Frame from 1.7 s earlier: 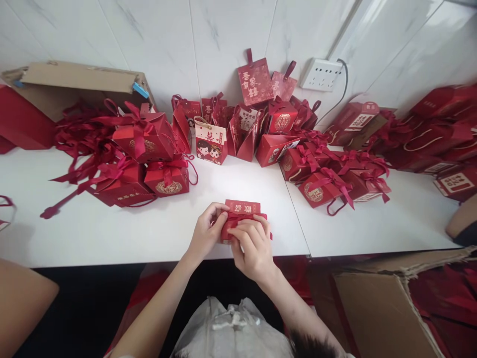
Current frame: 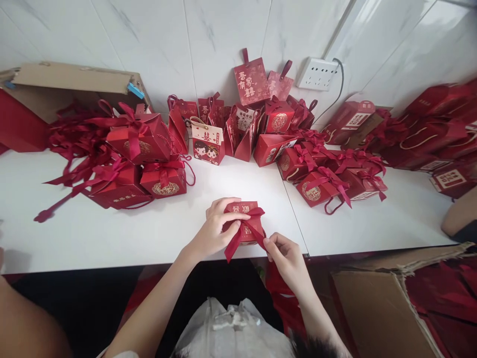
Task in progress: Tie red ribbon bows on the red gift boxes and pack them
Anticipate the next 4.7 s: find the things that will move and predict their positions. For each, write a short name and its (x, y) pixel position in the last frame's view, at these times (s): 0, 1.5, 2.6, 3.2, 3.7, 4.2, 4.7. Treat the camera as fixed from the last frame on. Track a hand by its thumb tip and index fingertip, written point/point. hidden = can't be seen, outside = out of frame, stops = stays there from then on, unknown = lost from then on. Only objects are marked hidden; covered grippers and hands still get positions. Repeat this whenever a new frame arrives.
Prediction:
red gift box with gold characters and ribbon: (244, 223) (243, 224) (243, 226) (306, 229) outside outside hidden
left hand: (237, 221)/(250, 219) (217, 214)/(220, 217) (224, 207)/(222, 217) (282, 229)/(275, 236) (316, 202)/(311, 206) (300, 195)/(296, 199) (303, 197)/(298, 200)
right hand: (263, 238)/(269, 255) (265, 211)/(267, 228) (249, 251)/(260, 203) (296, 252)/(352, 233) outside unknown

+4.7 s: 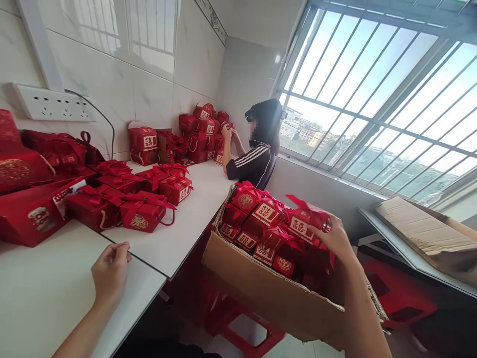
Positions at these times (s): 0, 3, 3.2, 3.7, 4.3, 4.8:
red gift box with gold characters and ribbon: (307, 225) hidden hidden hidden hidden (281, 226)
red gift box with gold emblem and red cord: (143, 214) (143, 214) (141, 223) (121, 273) (117, 289) (124, 284)
right hand: (308, 224)/(318, 214) (104, 159)/(105, 146) (137, 215)/(148, 198) (117, 273)/(153, 231) (119, 301)/(133, 260) (143, 285)/(153, 266)

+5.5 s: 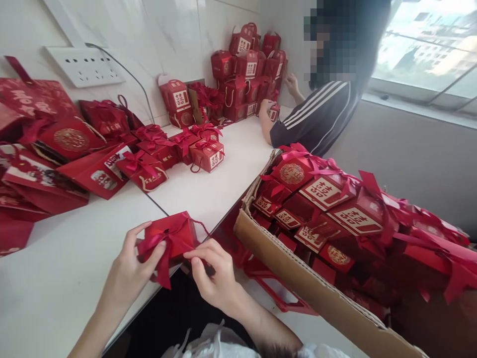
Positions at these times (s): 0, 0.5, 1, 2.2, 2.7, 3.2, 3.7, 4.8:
red gift box with gold emblem and red cord: (170, 241) (173, 243) (171, 245) (298, 200) hidden hidden hidden hidden
red gift box with cream label and red cord: (208, 154) (208, 154) (208, 154) (208, 154) (208, 154) (202, 159) (231, 169) (270, 209)
left hand: (166, 239)/(152, 223) (150, 238)/(141, 250) (153, 237)/(146, 259) (186, 243)/(191, 251) (192, 251)/(197, 258) (188, 254)/(195, 261) (191, 253)/(195, 261) (194, 252)/(197, 259)
right hand: (195, 259)/(182, 258) (194, 209)/(204, 225) (187, 220)/(200, 231) (303, 218)/(317, 194) unknown

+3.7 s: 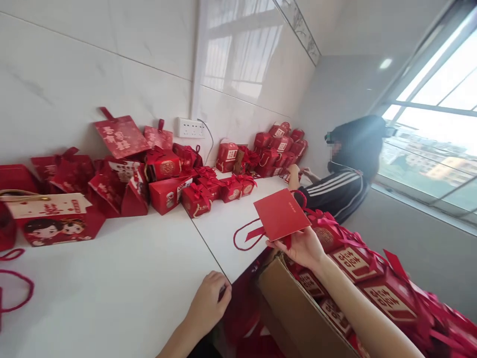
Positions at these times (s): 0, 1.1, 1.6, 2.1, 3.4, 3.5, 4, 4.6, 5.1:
red gift box with cream label and red cord: (281, 216) (297, 264) hidden hidden (301, 264) stops
small red gift box with gold lettering: (230, 189) (230, 189) (231, 189) (246, 191) hidden hidden hidden hidden hidden
red gift box with gold emblem and gold cord: (246, 184) (246, 184) (246, 184) (246, 184) (246, 184) (246, 184) (260, 212) (370, 272) (325, 291)
right hand: (292, 216)/(277, 219) (298, 284)/(301, 263) (233, 197)/(241, 188) (253, 187)/(254, 187) unknown

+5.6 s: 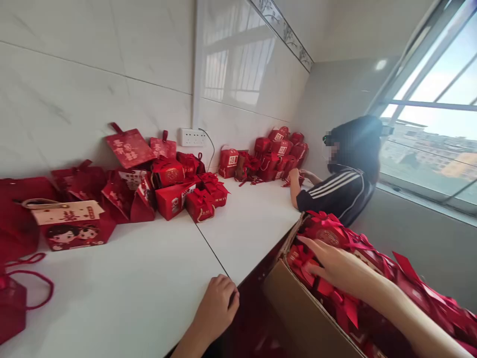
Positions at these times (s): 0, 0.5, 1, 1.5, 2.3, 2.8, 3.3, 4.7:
red gift box with bow and gold cord: (200, 205) (204, 204) (199, 253) (210, 244) (411, 353) hidden hidden hidden
red hexagonal gift box with bow: (215, 193) (215, 193) (215, 193) (215, 193) (215, 193) (215, 193) (215, 193) (263, 302)
left hand: (235, 292)/(237, 300) (230, 293)/(235, 299) (186, 282)/(168, 264) (174, 274)/(164, 262) (243, 281)/(245, 276) (238, 286)/(244, 285) (232, 292)/(241, 288) (251, 276)/(259, 271)
right hand: (307, 266)/(296, 242) (194, 215)/(212, 193) (200, 300)/(208, 256) (215, 248)/(219, 227) outside/(404, 316) unknown

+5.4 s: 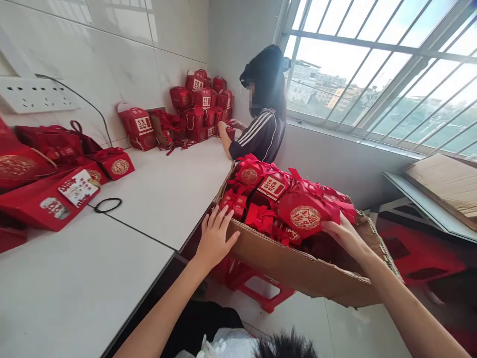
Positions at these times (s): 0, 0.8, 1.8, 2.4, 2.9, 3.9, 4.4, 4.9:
red gift box with gold emblem and bright bow: (116, 164) (116, 164) (99, 167) outside outside outside outside outside
left hand: (235, 231)/(234, 213) (223, 242)/(222, 215) (93, 307)/(69, 284) outside/(46, 350) outside outside (25, 357)/outside outside
right hand: (320, 216)/(314, 201) (256, 192)/(250, 177) (114, 167)/(135, 163) (52, 332)/(32, 275) (39, 320)/(20, 306) outside outside (40, 326)/(65, 311)

